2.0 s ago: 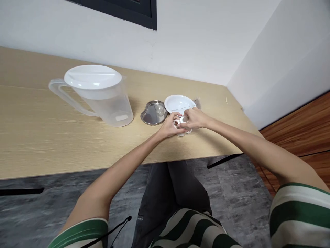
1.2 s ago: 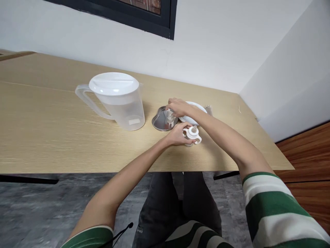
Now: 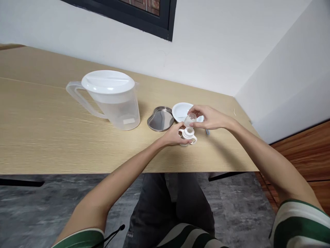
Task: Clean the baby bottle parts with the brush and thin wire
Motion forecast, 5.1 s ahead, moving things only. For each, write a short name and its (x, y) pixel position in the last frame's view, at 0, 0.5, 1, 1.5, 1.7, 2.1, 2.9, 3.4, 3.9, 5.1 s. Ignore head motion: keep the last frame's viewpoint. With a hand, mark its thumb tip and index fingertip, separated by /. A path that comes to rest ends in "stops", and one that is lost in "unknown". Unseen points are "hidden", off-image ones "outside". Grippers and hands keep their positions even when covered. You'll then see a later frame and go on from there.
clear bottle cap: (190, 121) (190, 129) stops
left hand: (191, 142)/(188, 129) (191, 142)/(190, 127) (192, 143)/(190, 129) (192, 142)/(189, 129) (192, 142)/(189, 129) (192, 142)/(188, 129) (192, 142)/(186, 131) (191, 141)/(186, 130) (191, 142)/(187, 129) (174, 120)/(166, 130)
right hand: (190, 125)/(189, 117) (193, 135)/(186, 127) (193, 135)/(186, 129) (193, 136)/(186, 129) (193, 136)/(186, 129) (192, 137)/(186, 128) (191, 136)/(190, 128) (192, 111)/(200, 119) unknown

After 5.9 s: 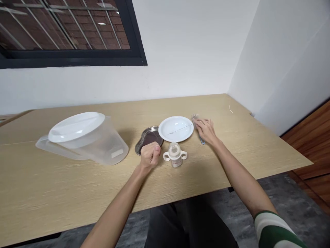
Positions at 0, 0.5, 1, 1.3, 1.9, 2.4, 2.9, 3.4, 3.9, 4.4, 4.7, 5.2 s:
thin wire brush: (179, 129) (181, 129) (190, 124) (191, 126) (192, 126) (192, 127) (191, 127) (192, 127) (191, 128) (191, 127) (190, 126) (184, 128)
right hand: (198, 125)/(193, 121) (197, 128)/(192, 127) (205, 122)/(199, 118) (205, 123)/(199, 119) (205, 123)/(199, 119) (205, 123)/(199, 119) (205, 123)/(199, 120) (205, 123)/(199, 120) (205, 123)/(199, 120) (205, 123)/(200, 120) (203, 123)/(198, 121) (197, 126)/(194, 125)

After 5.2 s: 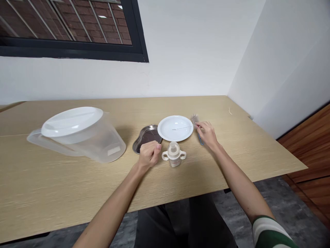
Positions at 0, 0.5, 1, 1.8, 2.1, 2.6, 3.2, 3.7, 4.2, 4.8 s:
clear bottle cap: (174, 147) (174, 147) (174, 147) (174, 147) (174, 147) (174, 147) (174, 147) (174, 149) (175, 148) (180, 142)
thin wire brush: (183, 127) (181, 129) (181, 129) (182, 129) (181, 129) (184, 127) (176, 128) stops
left hand: (159, 146)/(156, 157) (159, 146)/(156, 157) (159, 145)/(158, 156) (159, 145)/(162, 150) (159, 145)/(162, 150) (159, 145)/(162, 151) (163, 151)/(158, 138) (182, 160)/(177, 146) (180, 159)/(177, 155) (182, 159)/(178, 156)
right hand: (197, 126)/(194, 125) (194, 128)/(193, 127) (201, 122)/(202, 129) (197, 126)/(197, 128) (195, 128)/(196, 131) (198, 127)/(199, 130) (201, 124)/(200, 124) (173, 155)/(177, 141) (166, 152)/(177, 147) (172, 144)/(177, 141)

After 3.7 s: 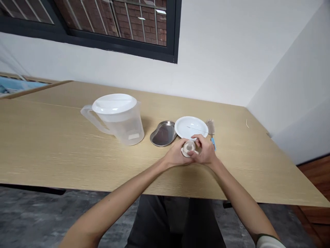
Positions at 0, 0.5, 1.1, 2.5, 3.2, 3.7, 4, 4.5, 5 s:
clear bottle cap: (190, 147) (190, 146) (197, 141) hidden hidden hidden hidden hidden hidden
white screw collar ring: (189, 149) (189, 149) (189, 149) (187, 146) (188, 146) (186, 148) (185, 148) (187, 146) (191, 137)
clear nipple with straw: (190, 147) (190, 147) (190, 147) (188, 143) (188, 144) (187, 145) (186, 145) (188, 144) (195, 134)
left hand: (193, 159)/(191, 145) (191, 158)/(189, 154) (193, 159)/(190, 155) (193, 154)/(190, 149) (190, 157)/(190, 151) (189, 159)/(190, 151) (189, 159)/(190, 153) (191, 159)/(189, 152) (193, 161)/(191, 148)
right hand: (188, 152)/(193, 141) (180, 148)/(190, 146) (188, 142)/(193, 140) (185, 141)/(187, 136) (182, 151)/(187, 147) (183, 154)/(179, 147) (192, 147)/(189, 128) (188, 153)/(182, 136) (194, 144)/(189, 129)

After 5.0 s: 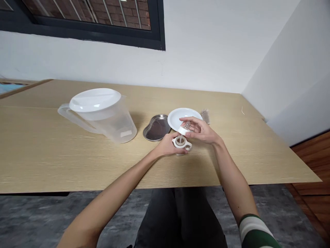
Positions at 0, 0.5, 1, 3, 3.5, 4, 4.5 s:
white screw collar ring: (184, 130) (184, 129) (185, 131) hidden (200, 118) (190, 124) (185, 126)
left hand: (188, 153)/(186, 140) (184, 136)/(186, 138) stops
right hand: (186, 136)/(180, 121) (183, 131)/(182, 129) (182, 121)/(187, 132) unknown

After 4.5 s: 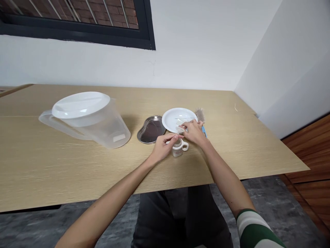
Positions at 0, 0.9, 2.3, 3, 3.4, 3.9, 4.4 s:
clear nipple with straw: (181, 130) (193, 118) (187, 121) (191, 119) (188, 121) (184, 122) (185, 122)
left hand: (179, 136)/(183, 138) (183, 144)/(182, 137) (184, 144)/(182, 138) (184, 145)/(182, 138) (184, 148)/(181, 136) (182, 150)/(178, 137) (181, 154)/(178, 137)
right hand: (180, 126)/(181, 129) (198, 106)/(191, 112) (184, 115)/(188, 115) (190, 117)/(192, 113) (200, 112)/(198, 112) (181, 123)/(182, 123) (185, 118)/(185, 123)

